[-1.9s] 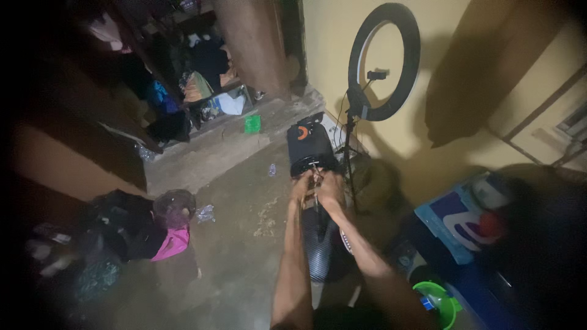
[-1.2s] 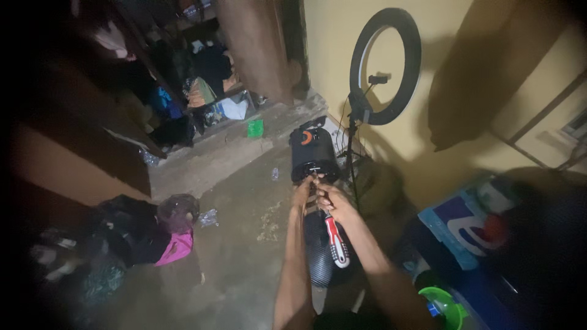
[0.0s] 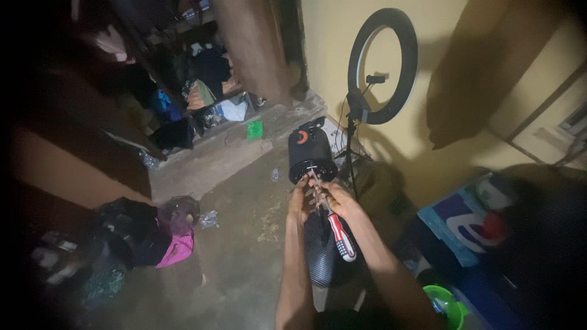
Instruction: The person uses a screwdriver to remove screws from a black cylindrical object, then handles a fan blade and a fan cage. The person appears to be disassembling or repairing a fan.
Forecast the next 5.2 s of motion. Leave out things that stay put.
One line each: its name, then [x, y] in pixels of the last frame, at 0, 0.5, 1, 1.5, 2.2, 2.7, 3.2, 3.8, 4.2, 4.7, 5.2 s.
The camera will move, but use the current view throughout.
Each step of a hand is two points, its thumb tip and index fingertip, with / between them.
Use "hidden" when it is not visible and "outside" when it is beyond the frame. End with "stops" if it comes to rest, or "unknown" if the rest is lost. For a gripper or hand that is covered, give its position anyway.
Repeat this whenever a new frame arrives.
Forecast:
screwdriver with red and white flag-pattern handle: [334, 220] [331, 220] [332, 220] [336, 220] [337, 219] [338, 218] [336, 220] [341, 232] [342, 232] [340, 214] [332, 213]
left hand: [305, 178]/[312, 175] [307, 181]/[312, 175] [305, 175]/[311, 175] [311, 173]/[312, 175] [310, 173]/[312, 179] [308, 175]/[312, 178] [310, 173]/[313, 175] [311, 174]/[313, 174] [308, 174]/[311, 178] [319, 182]/[318, 176] [307, 183]/[312, 177]
right hand: [321, 183]/[314, 182] [318, 181]/[314, 180] [319, 179]/[313, 179] [318, 181]/[314, 180] [315, 181]/[315, 179] [319, 179]/[315, 178] [318, 179]/[316, 178] [331, 190]/[323, 189] [332, 192]/[324, 191] [321, 174]/[322, 177] [317, 176]/[320, 176]

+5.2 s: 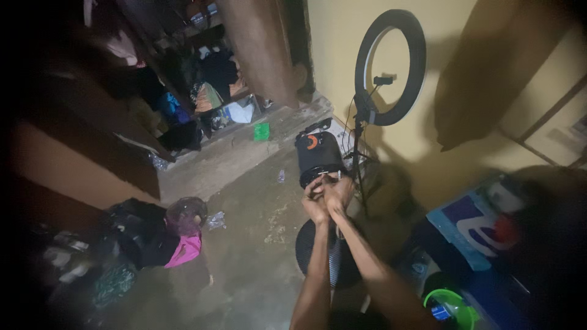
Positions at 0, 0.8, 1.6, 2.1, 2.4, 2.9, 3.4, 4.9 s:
screwdriver with red and white flag-pattern handle: [338, 215] [337, 218] [337, 218] [345, 220] [347, 226] [340, 206] [342, 218] [353, 235]
left hand: [314, 185]/[319, 179] [315, 187]/[320, 181] [321, 188]/[323, 181] [312, 192]/[315, 186] [303, 191]/[309, 176] [301, 186]/[315, 170] [301, 183]/[317, 165] [305, 188]/[308, 181]
right hand: [325, 178]/[327, 178] [327, 177]/[328, 180] [329, 181]/[329, 179] [332, 183]/[333, 182] [316, 200]/[315, 195] [319, 197]/[323, 192] [322, 194]/[327, 193] [321, 194]/[315, 190]

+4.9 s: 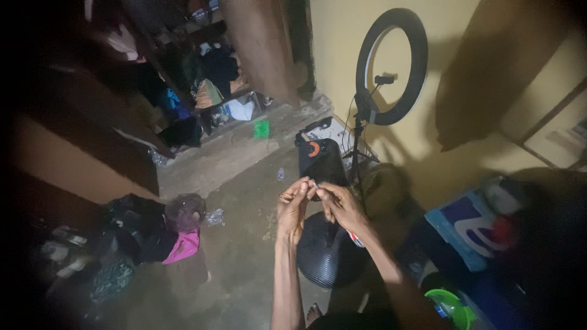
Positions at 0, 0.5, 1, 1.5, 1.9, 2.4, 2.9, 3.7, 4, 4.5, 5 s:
screwdriver with red and white flag-pattern handle: [352, 234] hidden hidden hidden [348, 219] [354, 206] [323, 193] [334, 203] [327, 199] [334, 206] [332, 193]
left hand: [304, 187]/[308, 180] [307, 187]/[309, 180] [305, 189]/[307, 186] [303, 186]/[307, 183] [329, 213]/[335, 211] [338, 203]/[342, 204] [307, 180]/[309, 180] [320, 189]/[319, 188] [310, 192]/[313, 193] [321, 198]/[323, 200] [319, 192]/[324, 190]
right hand: [321, 192]/[315, 189] [317, 193]/[313, 191] [317, 195]/[313, 191] [314, 198]/[308, 192] [351, 166]/[336, 170] [383, 152]/[373, 151] [345, 182]/[338, 175] [342, 205]/[331, 184] [382, 165]/[381, 157] [346, 178]/[343, 175] [334, 182]/[330, 181]

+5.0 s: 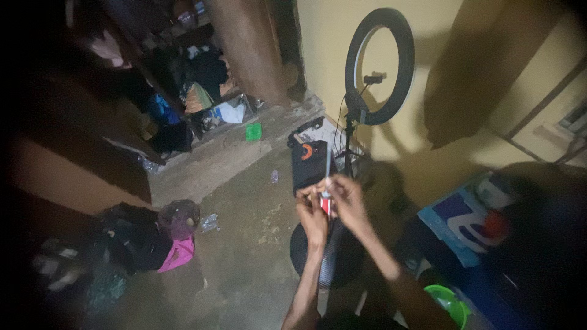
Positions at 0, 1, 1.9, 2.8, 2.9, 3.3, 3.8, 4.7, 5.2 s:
screwdriver with red and white flag-pattern handle: [327, 194] [336, 194] [338, 200] [337, 191] [343, 192] [340, 183] [339, 190] [326, 200] [325, 201]
small silver screw: hidden [293, 167] [289, 172] [296, 179] [303, 183] [311, 186] [312, 186] [280, 169] [278, 173]
left hand: [313, 194]/[318, 191] [290, 176]/[294, 168] [287, 174]/[287, 163] [291, 182]/[292, 176] [298, 185]/[299, 178] [308, 191]/[310, 183] [309, 188]/[311, 184] [274, 173]/[279, 170] [274, 175]/[280, 173]
right hand: [328, 183]/[324, 182] [342, 200]/[336, 196] [345, 209]/[338, 205] [340, 203]/[335, 201] [330, 201]/[326, 197] [315, 189]/[318, 184] [317, 188]/[316, 189] [327, 204]/[326, 198] [325, 207]/[325, 204]

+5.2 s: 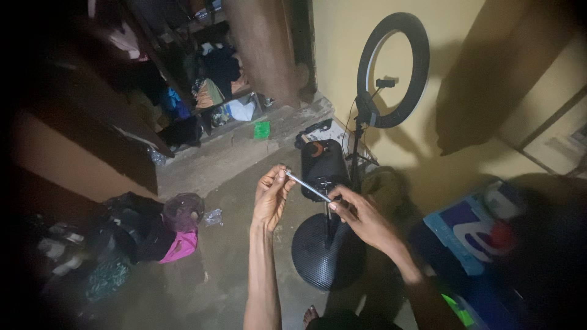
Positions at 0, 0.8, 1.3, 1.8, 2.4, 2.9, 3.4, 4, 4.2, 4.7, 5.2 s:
screwdriver with red and white flag-pattern handle: [331, 202] [329, 206] [330, 207] [331, 207] [333, 209] [339, 224] [343, 239] [340, 238] [340, 237] [339, 236] [339, 232]
small silver screw: [286, 171] [288, 168] [292, 171] [295, 173] [296, 173] [318, 187] [326, 192] [325, 187] [324, 186] stops
left hand: [283, 173]/[288, 171] [286, 173]/[294, 168] [287, 174]/[294, 170] [290, 173]/[298, 172] [290, 175]/[301, 170] [314, 187]/[319, 185] [325, 192]/[326, 193] [324, 190]/[325, 191] [324, 187]/[326, 189] [320, 186]/[323, 189] [320, 185]/[324, 186]
right hand: [331, 207]/[331, 205] [332, 212]/[327, 206] [330, 211]/[327, 208] [332, 210]/[330, 207] [334, 214]/[331, 208] [338, 226]/[337, 225] [337, 230]/[338, 232] [336, 225]/[335, 225] [336, 225]/[336, 223] [333, 219]/[333, 220] [334, 217]/[334, 220]

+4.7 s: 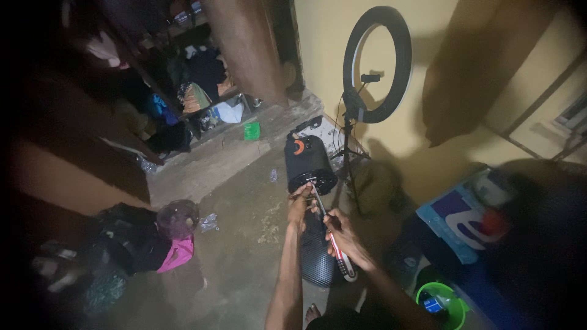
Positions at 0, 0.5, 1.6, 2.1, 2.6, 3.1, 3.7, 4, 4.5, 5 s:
screwdriver with red and white flag-pattern handle: [332, 234] [331, 230] [341, 232] [342, 230] [343, 226] [341, 230] [345, 231] [336, 199] [366, 125] [323, 184]
left hand: [310, 185]/[314, 188] [310, 185]/[314, 184] [315, 183]/[319, 186] [312, 183]/[318, 186] [313, 182]/[319, 183] [314, 183]/[318, 186] [308, 187]/[313, 190] [315, 188]/[323, 189] [292, 192]/[304, 192] [293, 170]/[300, 171]
right hand: [325, 218]/[325, 219] [326, 216]/[326, 218] [336, 220]/[335, 221] [335, 215]/[336, 216] [335, 215]/[336, 216] [335, 214]/[332, 217] [340, 222]/[339, 226] [335, 189]/[333, 187] [360, 133]/[359, 131] [339, 174]/[329, 169]

